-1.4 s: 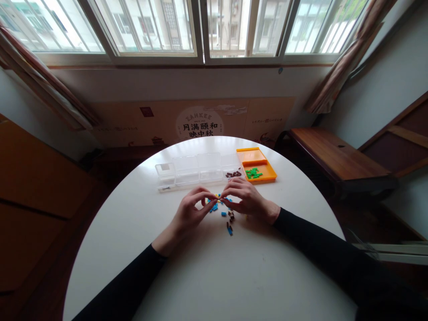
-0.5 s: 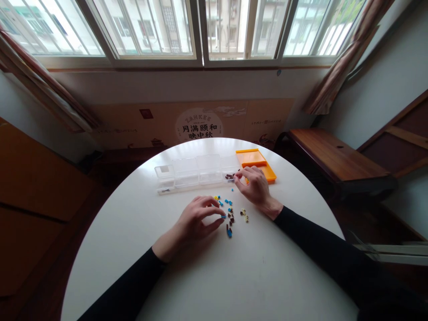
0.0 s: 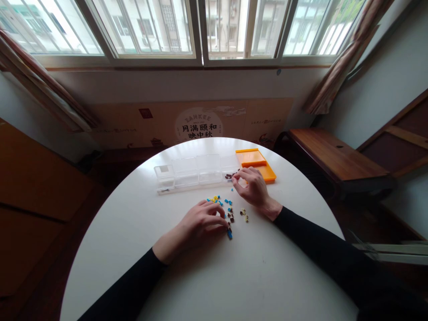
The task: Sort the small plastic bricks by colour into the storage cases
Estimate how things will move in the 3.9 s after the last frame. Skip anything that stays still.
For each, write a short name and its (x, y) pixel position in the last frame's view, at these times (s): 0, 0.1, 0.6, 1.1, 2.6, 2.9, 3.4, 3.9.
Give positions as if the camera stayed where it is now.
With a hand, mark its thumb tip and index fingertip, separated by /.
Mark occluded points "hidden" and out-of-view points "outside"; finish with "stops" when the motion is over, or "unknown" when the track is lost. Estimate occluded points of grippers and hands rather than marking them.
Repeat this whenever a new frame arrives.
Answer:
brown and yellow brick piece: (229, 226) (229, 226) (223, 212) (218, 200) hidden hidden hidden hidden
small brown brick: hidden hidden hidden hidden (231, 216) (231, 216) (231, 214) (226, 202)
left hand: (227, 228)/(229, 228) (228, 227)/(228, 227) (222, 213)/(222, 214) (215, 202)/(214, 202) (223, 217)/(224, 213) (224, 221)/(230, 218) (222, 216)/(224, 216) (221, 210)/(222, 202)
right hand: (235, 179)/(235, 183) (235, 179)/(235, 183) (232, 183)/(231, 186) (220, 202)/(221, 204) (231, 192)/(230, 195) (232, 211)/(233, 211) (233, 212)/(233, 213) (228, 206)/(228, 206)

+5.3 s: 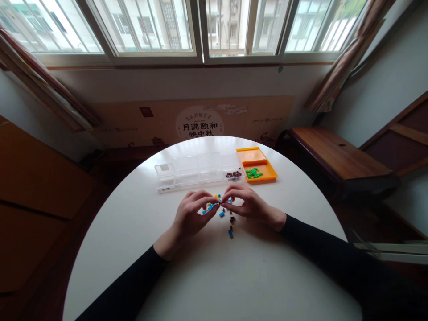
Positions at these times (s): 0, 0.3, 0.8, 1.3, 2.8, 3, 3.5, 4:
small brown brick: (221, 203) (224, 191) (235, 174) hidden hidden hidden hidden hidden
small brown brick: hidden hidden hidden hidden (218, 197) (220, 196) (235, 174) hidden
left hand: (219, 204)/(219, 203) (217, 203)/(219, 197) (223, 214)/(226, 211) (222, 214)/(224, 213) (217, 200)/(216, 201) (216, 199)/(216, 199) (220, 210)/(221, 211) (223, 217)/(229, 214)
right hand: (223, 207)/(222, 205) (226, 193)/(227, 193) (238, 176)/(236, 177) (234, 181)/(234, 185) (221, 198)/(219, 199) (221, 197)/(221, 197) (236, 174)/(236, 175) (237, 174)/(237, 177)

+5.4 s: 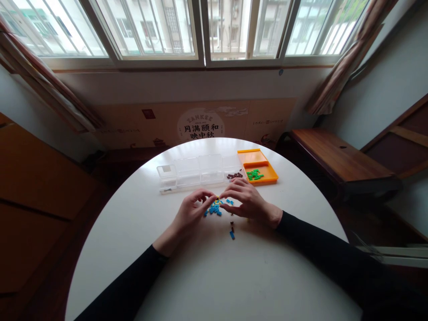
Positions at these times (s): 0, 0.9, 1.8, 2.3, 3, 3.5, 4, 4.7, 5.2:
small brown brick: (219, 199) (220, 200) (240, 171) hidden hidden hidden hidden hidden hidden
small brown brick: hidden hidden (231, 214) (228, 214) (221, 205) (219, 199) (220, 200) (237, 176) hidden
left hand: (216, 197)/(216, 200) (220, 203)/(219, 201) (223, 214)/(226, 211) (225, 216)/(227, 218) (219, 207)/(221, 209) (216, 201)/(215, 201) (216, 202)/(216, 200) (226, 221)/(230, 220) (228, 225)/(231, 223)
right hand: (222, 206)/(220, 200) (223, 202)/(222, 200) (241, 172)/(240, 172) (237, 178)/(237, 180) (235, 182)/(233, 184) (221, 204)/(222, 202) (221, 202)/(223, 202) (237, 176)/(238, 178) (235, 180)/(236, 184)

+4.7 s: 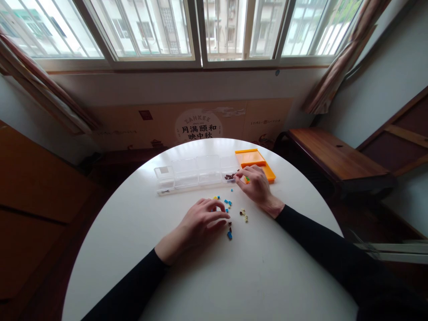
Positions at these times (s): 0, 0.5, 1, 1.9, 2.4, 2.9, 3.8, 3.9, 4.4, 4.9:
small brown brick: (230, 224) (229, 222) (228, 216) (220, 200) (235, 175) hidden hidden hidden hidden hidden
thin brown brick: hidden hidden (231, 229) (231, 229) (231, 229) (231, 229) (231, 226) (229, 221) (219, 199) (219, 200)
left hand: (225, 221)/(229, 219) (228, 225)/(230, 223) (227, 219)/(228, 219) (218, 200)/(220, 204) (218, 203)/(219, 207) (228, 224)/(232, 221) (231, 225)/(230, 225) (229, 221)/(228, 222) (218, 200)/(217, 204) (219, 200)/(219, 204)
right hand: (236, 176)/(237, 178) (233, 180)/(234, 184) (231, 184)/(233, 188) (222, 203)/(220, 204) (236, 177)/(236, 179) (237, 175)/(238, 178) (234, 178)/(236, 181) (235, 178)/(236, 182) (222, 204)/(222, 201) (222, 203)/(221, 202)

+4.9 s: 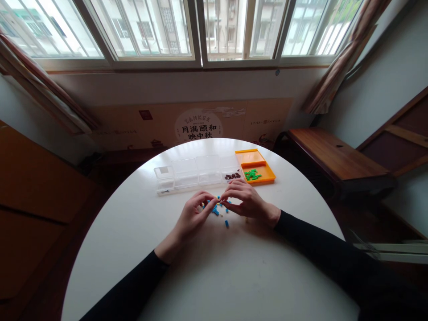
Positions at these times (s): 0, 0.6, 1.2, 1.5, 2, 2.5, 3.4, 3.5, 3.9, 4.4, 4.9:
thin brown brick: (219, 201) (219, 199) (225, 187) (239, 171) (235, 176) hidden hidden hidden hidden hidden hidden
brown and cream brick piece: (241, 213) (241, 213) (241, 213) (241, 213) (241, 213) (240, 213) (219, 197) (219, 197) (220, 197) (220, 197) (231, 179)
left hand: (219, 201)/(219, 204) (218, 202)/(218, 202) (215, 200)/(215, 195) (218, 205)/(221, 201) (231, 217)/(234, 213) (238, 214)/(238, 216) (217, 198)/(219, 200) (217, 198)/(219, 199) stops
right hand: (222, 204)/(221, 203) (222, 202)/(223, 202) (228, 189)/(228, 190) (239, 173)/(240, 173) (238, 177)/(238, 179) (235, 178)/(235, 181) (221, 200)/(222, 200) (221, 199)/(222, 200) (222, 199)/(223, 200) (222, 199)/(223, 200) (232, 180)/(232, 181)

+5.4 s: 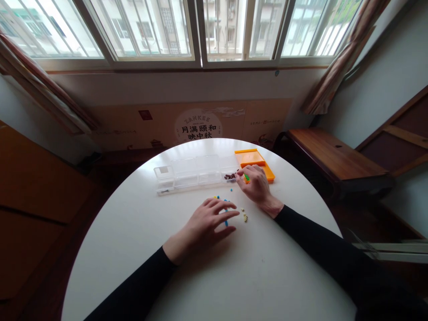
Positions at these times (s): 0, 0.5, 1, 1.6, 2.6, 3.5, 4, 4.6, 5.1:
left hand: (235, 227)/(241, 215) (243, 258)/(256, 220) (236, 234)/(240, 210) (209, 215)/(208, 204) (206, 211)/(208, 209) (206, 210)/(208, 211) (215, 208)/(214, 203) (219, 198)/(217, 198) (220, 197)/(219, 199)
right hand: (237, 176)/(238, 178) (236, 176)/(236, 178) (237, 179)/(235, 182) (243, 212)/(243, 212) (222, 221)/(220, 218) (223, 216)/(223, 209) (223, 207)/(223, 205) (222, 201)/(222, 200) (223, 199)/(223, 198)

